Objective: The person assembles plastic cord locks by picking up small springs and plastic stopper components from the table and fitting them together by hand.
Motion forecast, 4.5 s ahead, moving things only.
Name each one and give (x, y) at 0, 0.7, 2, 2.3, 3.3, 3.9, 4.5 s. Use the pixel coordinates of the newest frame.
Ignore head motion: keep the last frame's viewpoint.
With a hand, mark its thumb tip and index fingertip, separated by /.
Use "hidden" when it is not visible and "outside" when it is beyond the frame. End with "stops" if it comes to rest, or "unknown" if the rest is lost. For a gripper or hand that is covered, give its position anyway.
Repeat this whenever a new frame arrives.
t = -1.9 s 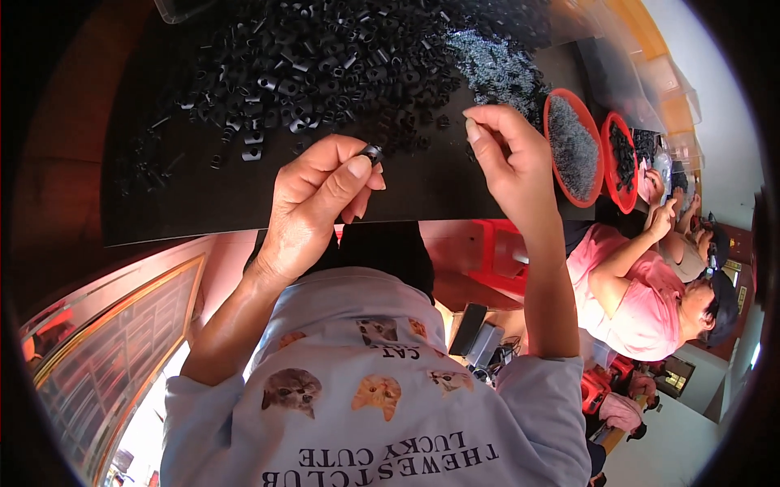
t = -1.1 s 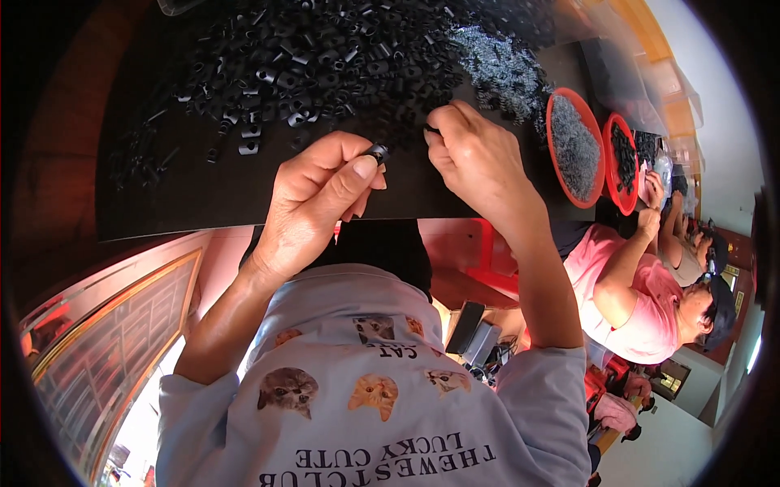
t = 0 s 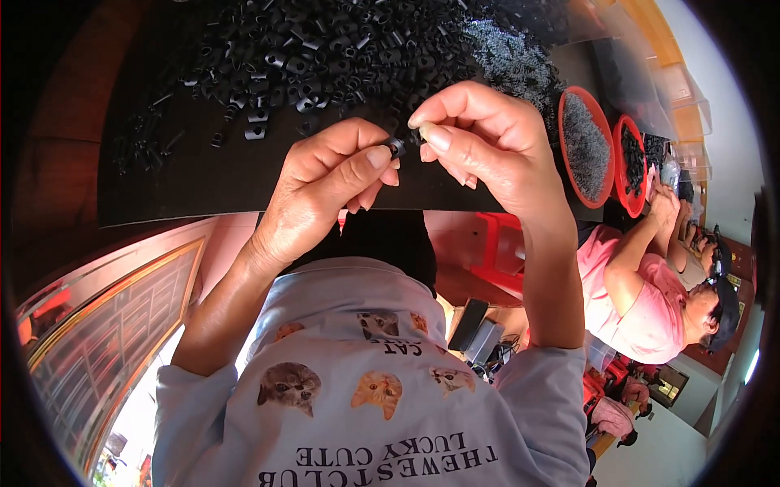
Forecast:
black cord lock barrel: (394, 147) (405, 153) (406, 143) (419, 145) hidden hidden hidden
left hand: (378, 146)/(394, 156) (394, 150)/(401, 169) (392, 137)/(401, 153) (380, 128)/(403, 146) (378, 141)/(388, 164) (382, 145)/(373, 157) (378, 151)/(367, 163)
right hand: (431, 135)/(425, 132) (427, 145)/(428, 148) (393, 160)/(425, 132) (399, 163)/(434, 136) outside (530, 76)/(531, 73) (533, 82)/(532, 85)

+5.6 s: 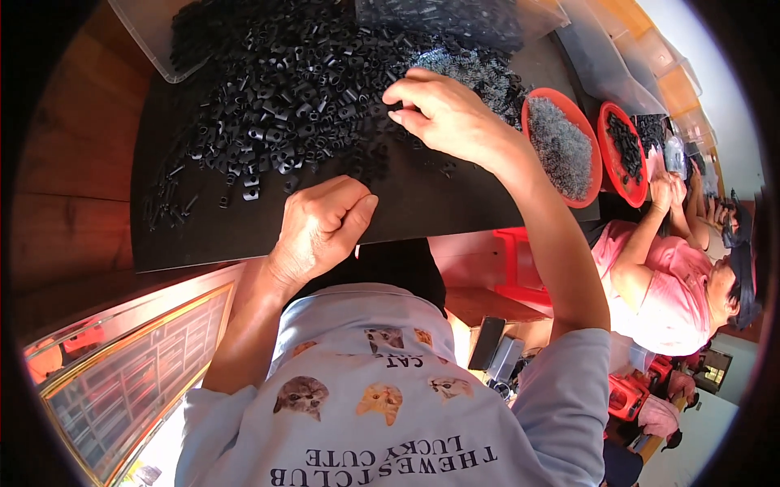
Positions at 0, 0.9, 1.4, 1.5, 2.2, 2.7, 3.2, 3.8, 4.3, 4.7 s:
black cord lock barrel: (395, 107) (349, 174) (357, 184) (358, 185) (351, 176) (357, 178) (356, 181) (361, 184) (361, 184) (366, 188)
small metal spring: hidden hidden hidden hidden (404, 153) (356, 169) (361, 178) (366, 184) stops
small black cord lock plunger: hidden hidden hidden hidden hidden hidden hidden hidden (461, 137) (385, 170)
left hand: (370, 199)/(361, 206) (334, 167)/(351, 193) (347, 174)/(357, 203) (347, 175)/(358, 204) (335, 169)/(355, 194) (346, 180)/(363, 195) (344, 179)/(359, 200) (350, 183)/(361, 204) (350, 183)/(362, 202) (355, 188)/(369, 202)
right hand: (400, 114)/(394, 103) (382, 179)/(374, 151) (475, 123)/(472, 124) (473, 123)/(471, 122) (409, 145)/(409, 144) (361, 162)/(364, 173) (429, 164)/(424, 144) (470, 138)/(468, 129) (462, 141)/(474, 137) (393, 169)/(397, 164)

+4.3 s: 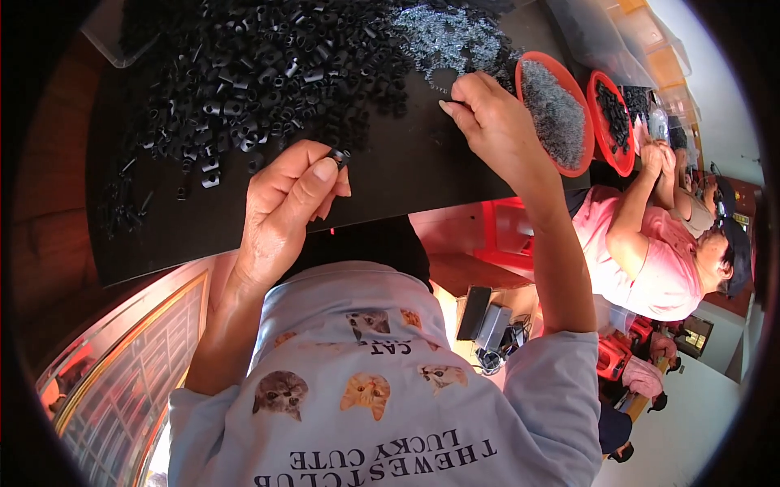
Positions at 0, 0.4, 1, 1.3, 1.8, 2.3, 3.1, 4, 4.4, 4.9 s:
black cord lock barrel: (339, 157) (345, 161) (346, 169) (346, 167) (344, 164) (340, 153) (365, 158) hidden hidden hidden
small black cord lock plunger: (448, 99) (369, 138) (355, 160) (350, 158) (346, 156) (348, 141) hidden hidden hidden hidden
left hand: (325, 157)/(341, 178) (333, 161)/(348, 177) (333, 171)/(353, 173) (336, 168)/(351, 175) (334, 166)/(348, 182) (329, 157)/(345, 171) (301, 147)/(340, 176) (332, 162)/(349, 190) stops
right hand: (450, 104)/(463, 99) (379, 137)/(383, 130) (367, 155)/(368, 155) (364, 157)/(372, 161) (357, 159)/(366, 162) (351, 183)/(365, 144) (366, 164)/(392, 155) (404, 48)/(398, 45) (381, 78)/(382, 68) (324, 72)/(333, 54)

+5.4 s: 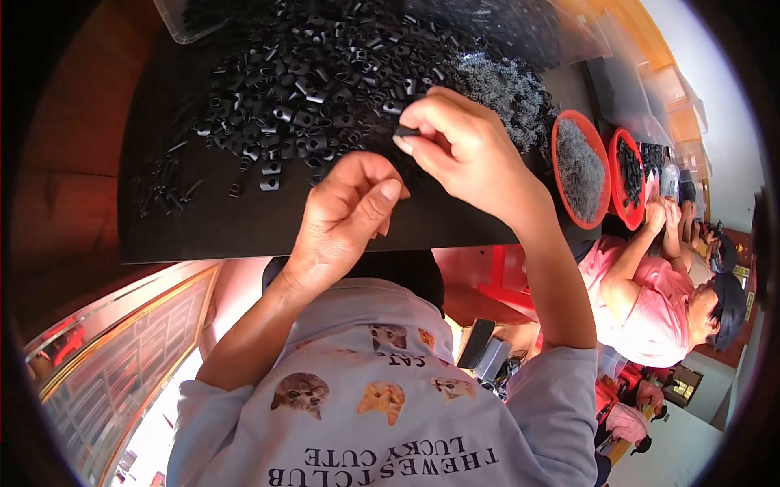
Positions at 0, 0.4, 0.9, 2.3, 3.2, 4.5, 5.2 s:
black cord lock barrel: (406, 131) (415, 199) (394, 192) (381, 182) hidden (386, 182) (389, 184)
left hand: (397, 183)/(398, 184) (404, 186)/(399, 209) (382, 171)/(388, 208) (361, 163)/(382, 200) unknown
right hand: (409, 139)/(413, 127) (413, 207)/(420, 194) (496, 141)/(491, 123) (402, 172)/(392, 165) (404, 169)/(403, 167) (488, 158)/(485, 150) (461, 154)/(465, 156)

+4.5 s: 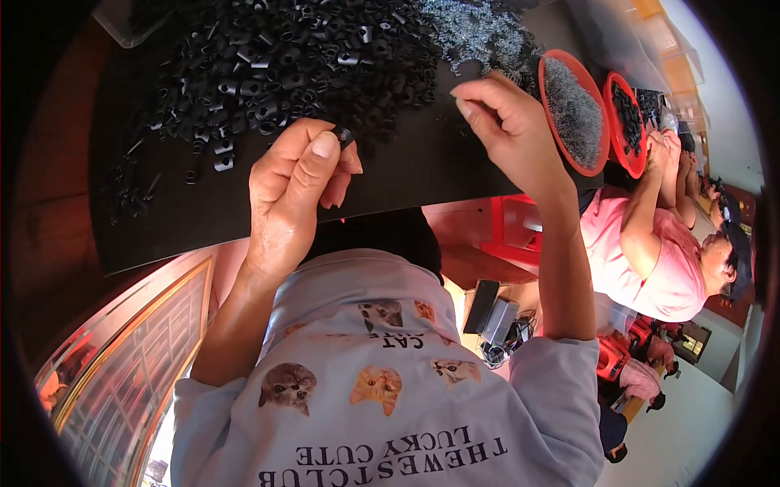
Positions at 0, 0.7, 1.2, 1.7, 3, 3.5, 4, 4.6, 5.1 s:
black cord lock barrel: (342, 136) (346, 138) (357, 137) (367, 140) (362, 143) (356, 139) (354, 130) (367, 139) (364, 141)
small black cord lock plunger: hidden (422, 93) (376, 111) (376, 119) (366, 130) (356, 129) (357, 121) (368, 119) (361, 124)
left hand: (322, 129)/(351, 153) (326, 131)/(351, 155) (342, 136)/(364, 151) (351, 141)/(368, 158) (347, 143)/(365, 161) (343, 138)/(363, 149) (343, 128)/(364, 146) (342, 135)/(368, 142) (357, 142)/(372, 154)
right hand: (465, 100)/(460, 91) (434, 100)/(439, 101) (394, 115)/(386, 108) (393, 118)/(383, 116) (380, 130)/(381, 139) (374, 126)/(377, 137) (368, 134)/(379, 125) (368, 160)/(372, 115) (366, 161)/(369, 109)

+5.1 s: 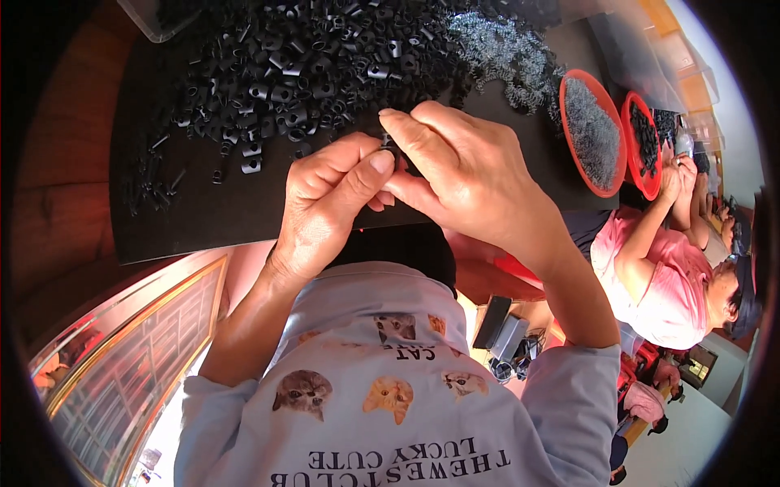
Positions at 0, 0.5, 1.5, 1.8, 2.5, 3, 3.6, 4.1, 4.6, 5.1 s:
black cord lock barrel: (390, 155) (401, 138) hidden hidden hidden hidden hidden hidden hidden hidden
black cord lock barrel: hidden hidden hidden hidden (388, 47) (375, 103) (376, 146) (383, 153) stops
left hand: (383, 156)/(397, 168) (355, 138)/(385, 150) (370, 152)/(392, 170) (377, 155)/(393, 176) (377, 153)/(395, 172) (351, 135)/(384, 140) (364, 144)/(381, 169) (377, 152)/(386, 176) (385, 159)/(388, 180) (383, 160)/(389, 176)
right hand: (391, 174)/(397, 125) (400, 159)/(411, 125) outside (455, 52)/(448, 39) (398, 54)/(401, 43) (375, 107)/(379, 96) (418, 132)/(404, 112) (486, 93)/(484, 60) (508, 80)/(495, 64) (495, 73)/(498, 69)

